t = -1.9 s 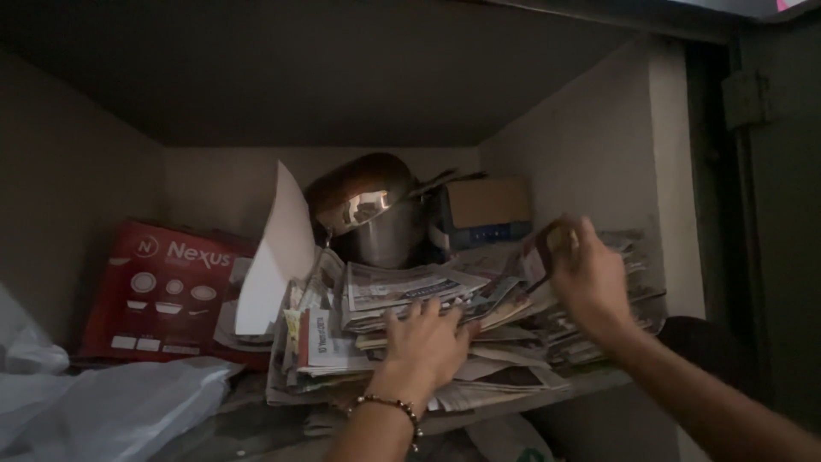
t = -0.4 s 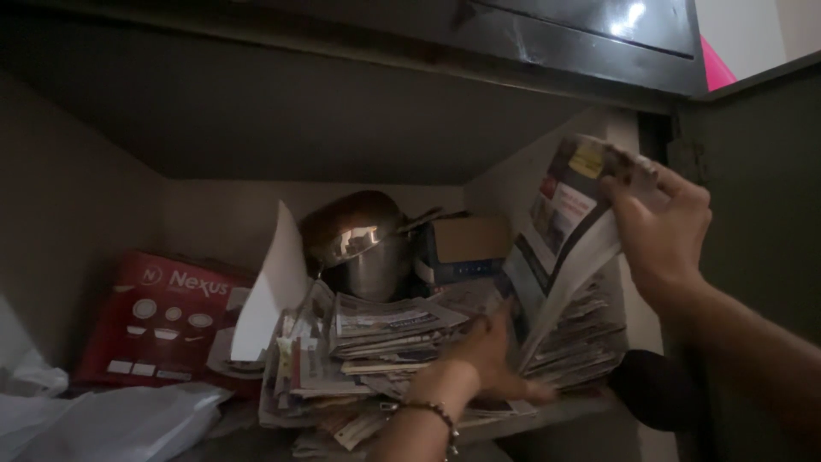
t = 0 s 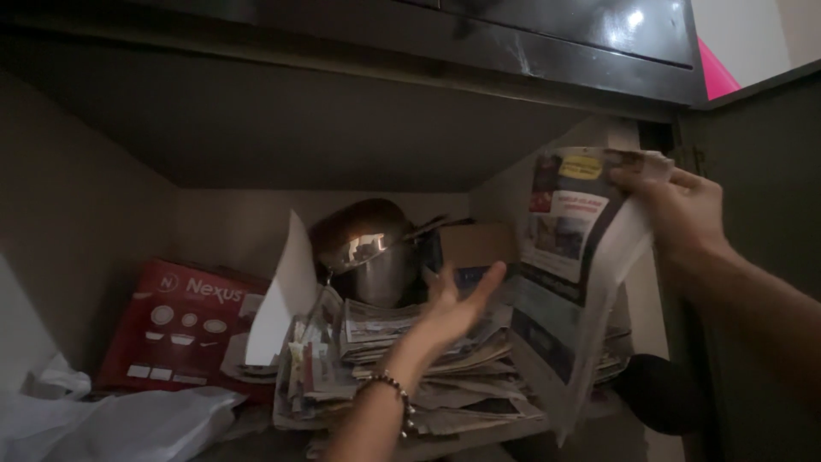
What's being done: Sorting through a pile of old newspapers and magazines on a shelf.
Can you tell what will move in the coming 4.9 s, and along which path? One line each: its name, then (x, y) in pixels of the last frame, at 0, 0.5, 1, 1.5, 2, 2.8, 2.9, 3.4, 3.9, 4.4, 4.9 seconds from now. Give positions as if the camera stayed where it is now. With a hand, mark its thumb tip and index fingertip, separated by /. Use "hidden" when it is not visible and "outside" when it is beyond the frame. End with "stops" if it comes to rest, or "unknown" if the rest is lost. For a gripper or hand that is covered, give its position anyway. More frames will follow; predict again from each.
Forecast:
newspaper with colourful adverts: (575, 276) (542, 350) (494, 371) (535, 381) (551, 366) (488, 337) (460, 348) (423, 392) (407, 414) (313, 361) (278, 365)
left hand: (503, 273)/(447, 266) (470, 264)/(479, 292) (426, 295)/(436, 321) (422, 291)/(392, 290) (471, 310)/(447, 321) (444, 305)/(438, 306) (420, 305)/(409, 306) (352, 337)/(347, 332) (345, 360)/(343, 354) (250, 308)/(251, 305) (210, 302)/(203, 313)
right hand: (618, 181)/(619, 180) (591, 226)/(589, 226) (530, 275)/(541, 260) (514, 318)/(512, 325) (545, 284)/(546, 292) (511, 227)/(507, 223) (494, 232)/(492, 230) (390, 343)/(398, 294) (390, 376)/(390, 349) (456, 358)/(453, 346) (432, 368)/(437, 339)

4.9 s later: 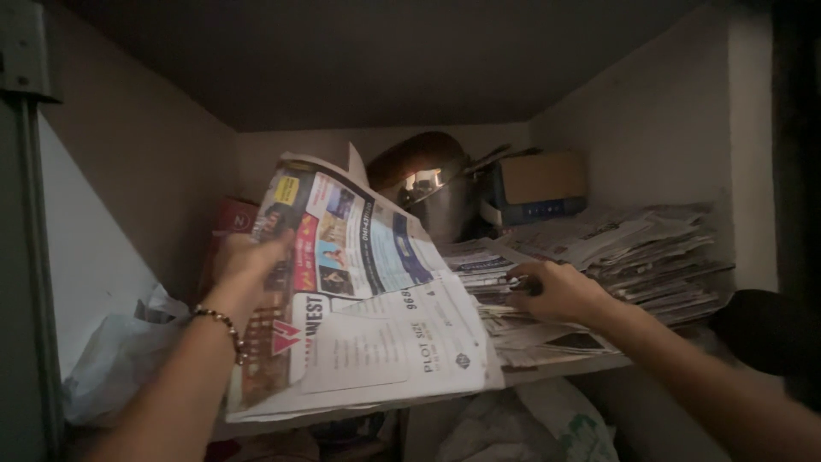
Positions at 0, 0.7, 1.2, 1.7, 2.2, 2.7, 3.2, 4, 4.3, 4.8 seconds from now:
newspaper with colourful adverts: (359, 298) (300, 303) (295, 301) (292, 306) (304, 289) (312, 277) (325, 286) (318, 317) (323, 314) (321, 309)
bundle of Hindi newspapers with blue stripe: (488, 263) (488, 263) (488, 263) (488, 263) (488, 263) (488, 263) (479, 246) (470, 259) (486, 257) (485, 257)
left hand: (293, 237)/(287, 248) (223, 236)/(221, 250) (218, 239)/(215, 255) (215, 238)/(211, 256) (221, 221)/(219, 234) (212, 215)/(217, 231) (228, 218)/(229, 234) (241, 258)/(237, 273) stops
right hand: (513, 305)/(516, 276) (505, 303)/(495, 277) (492, 292)/(492, 288) (501, 282)/(495, 273) (502, 269)/(507, 279) (498, 287)/(496, 282) (510, 239)/(515, 242) (518, 223)/(518, 227) (480, 289)/(486, 281) (489, 289)/(490, 289)

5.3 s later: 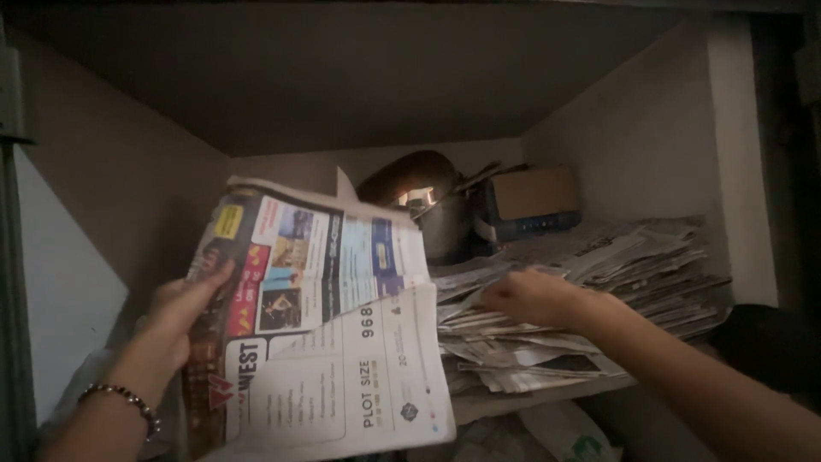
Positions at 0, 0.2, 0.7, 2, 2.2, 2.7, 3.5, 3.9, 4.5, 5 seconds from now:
newspaper with colourful adverts: (318, 327) (327, 309) (347, 308) (323, 279) (312, 278) (306, 278) (318, 300) (304, 305) (316, 304) (389, 317)
bundle of Hindi newspapers with blue stripe: (477, 282) (484, 283) (491, 277) (487, 289) (477, 296) (510, 287) (517, 268) (507, 258) (512, 233) (528, 168)
left hand: (231, 271)/(226, 287) (224, 257)/(227, 270) (242, 252)/(245, 260) (219, 225)/(213, 235) (210, 219)/(205, 232) (221, 212)/(219, 225) (229, 233)/(225, 246) (222, 241)/(218, 253) (207, 247)/(203, 259) (290, 273)/(286, 271)
right hand: (475, 304)/(484, 313) (478, 316)/(493, 302) (503, 278)/(502, 268) (491, 313)/(494, 304) (478, 319)/(473, 305) (477, 354)/(435, 319) (483, 224)/(486, 187) (500, 258)/(485, 243) (589, 194)/(579, 204) (619, 182)/(607, 181)

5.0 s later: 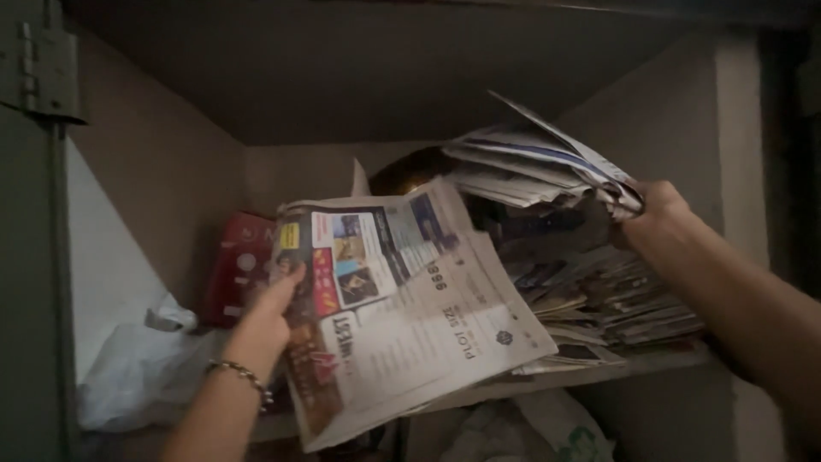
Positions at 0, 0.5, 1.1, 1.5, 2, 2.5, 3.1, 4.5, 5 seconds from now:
newspaper with colourful adverts: (398, 308) (457, 378) (437, 435) (437, 441) (431, 449) (409, 452) outside hidden hidden
bundle of Hindi newspapers with blue stripe: (539, 167) (452, 274) (471, 330) (471, 336) (465, 338) (493, 330) (582, 452) outside outside
left hand: (304, 262)/(300, 260) (348, 312)/(359, 321) (364, 328)/(362, 336) (364, 335)/(360, 342) (353, 330)/(351, 337) (343, 308)/(349, 314) outside outside outside
right hand: (630, 183)/(618, 182) (534, 296)/(531, 272) (539, 312)/(562, 324) (539, 317)/(542, 326) (532, 320)/(561, 324) (567, 329)/(584, 313) (693, 433)/(712, 398) outside outside

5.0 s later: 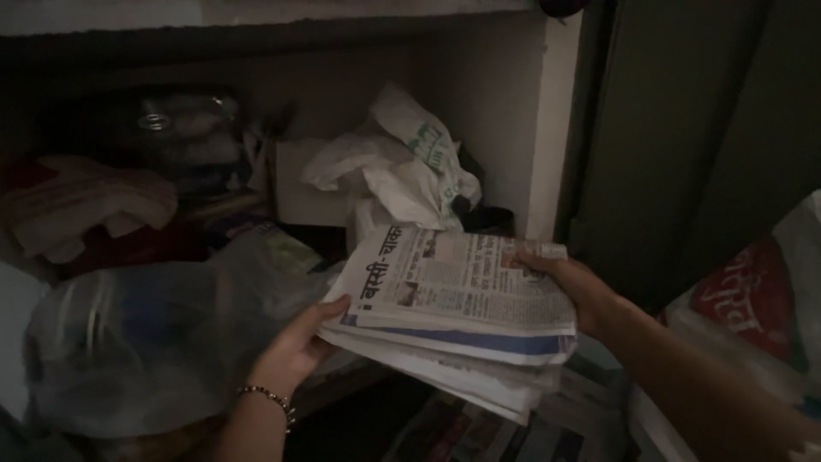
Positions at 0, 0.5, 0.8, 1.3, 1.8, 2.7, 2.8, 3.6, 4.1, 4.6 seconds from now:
bundle of Hindi newspapers with blue stripe: (452, 302) (434, 318) (410, 341) (409, 310) (406, 321) (429, 317) (429, 316) (440, 329) (442, 321) (452, 312)
left hand: (343, 295)/(348, 298) (344, 285)/(343, 281) (371, 271)/(373, 260) (372, 244)/(374, 238) (367, 198)/(375, 206) (368, 310)/(363, 320) (369, 320)/(369, 324) (392, 293)/(416, 268) (487, 262)/(440, 272) (435, 241)/(433, 252)
right hand: (522, 254)/(508, 266) (495, 291)/(520, 300) (472, 295)/(491, 297) (369, 318)/(390, 234) (412, 248)/(412, 232) (485, 246)/(490, 253) (490, 247)/(494, 252) (505, 260)/(517, 268) (477, 232)/(479, 245) (432, 214)/(439, 243)

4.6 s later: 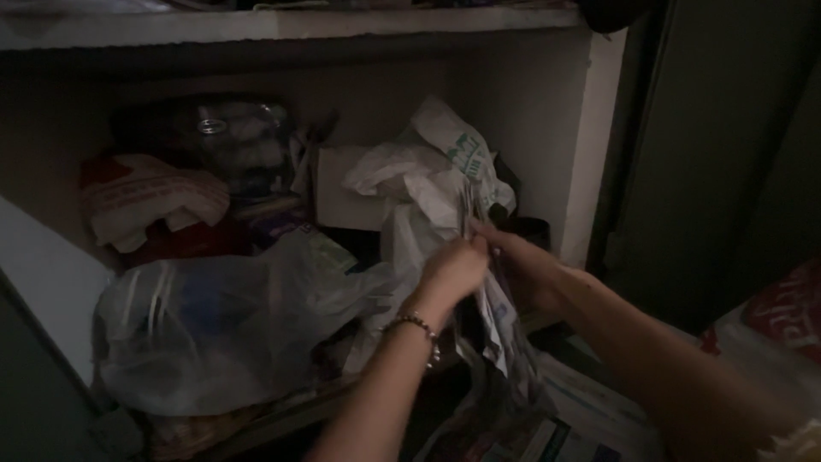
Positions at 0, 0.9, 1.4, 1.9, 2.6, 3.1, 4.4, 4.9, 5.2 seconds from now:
bundle of Hindi newspapers with blue stripe: (494, 314) (487, 321) (466, 320) (468, 322) (462, 340) (442, 328) (543, 447) stops
left hand: (480, 244)/(476, 255) (402, 233)/(406, 258) (430, 262)/(428, 240) (470, 268)/(446, 278) (374, 310)/(370, 308) (368, 269)/(366, 284) (381, 421)/(354, 402) (446, 369)/(427, 332) (487, 364)/(472, 331)
right hand: (481, 216)/(483, 247) (535, 269)/(558, 249) (493, 265)/(498, 262) (473, 244)/(479, 267) (527, 279)/(534, 292) (479, 269)/(489, 269) (561, 328)/(545, 276) (581, 391)/(573, 387) (580, 388)/(562, 355)

